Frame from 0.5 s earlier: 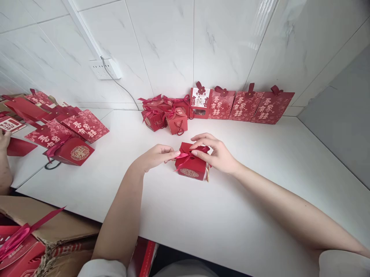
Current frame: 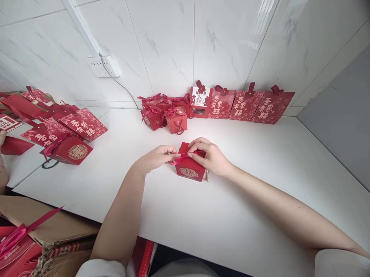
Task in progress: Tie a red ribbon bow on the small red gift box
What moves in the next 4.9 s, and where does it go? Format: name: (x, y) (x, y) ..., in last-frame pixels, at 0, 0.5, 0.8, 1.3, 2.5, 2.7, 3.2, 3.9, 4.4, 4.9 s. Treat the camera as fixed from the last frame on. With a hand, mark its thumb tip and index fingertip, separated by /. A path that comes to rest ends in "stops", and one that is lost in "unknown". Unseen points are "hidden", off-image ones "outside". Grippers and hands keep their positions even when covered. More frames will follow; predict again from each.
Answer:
left hand: (184, 155)/(175, 161) (184, 154)/(175, 161) (180, 143)/(178, 142) (183, 158)/(182, 158) (179, 156)/(187, 157) (177, 152)/(173, 163) (168, 143)/(169, 143) (168, 152)/(170, 147) stops
right hand: (191, 155)/(190, 156) (195, 157)/(195, 157) (198, 144)/(195, 149) (207, 154)/(211, 151) (202, 144)/(212, 148) (201, 144)/(211, 149) (211, 137)/(213, 148) (236, 157)/(237, 166) (230, 159)/(231, 167) (229, 158)/(231, 167)

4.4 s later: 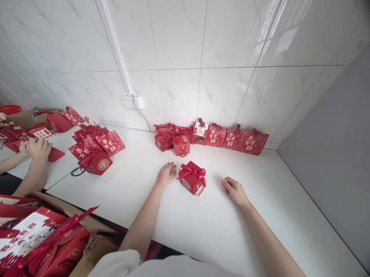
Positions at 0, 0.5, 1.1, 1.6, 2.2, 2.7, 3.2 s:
left hand: (175, 170)/(177, 165) (175, 168)/(177, 164) (176, 168)/(177, 164) (173, 154)/(170, 161) (175, 160)/(176, 163) (178, 155)/(176, 162) (188, 165)/(185, 170)
right hand: (223, 179)/(224, 186) (222, 178)/(224, 186) (223, 178)/(224, 185) (230, 163)/(237, 171) (229, 166)/(236, 174) (214, 168)/(214, 172) (205, 164)/(205, 163)

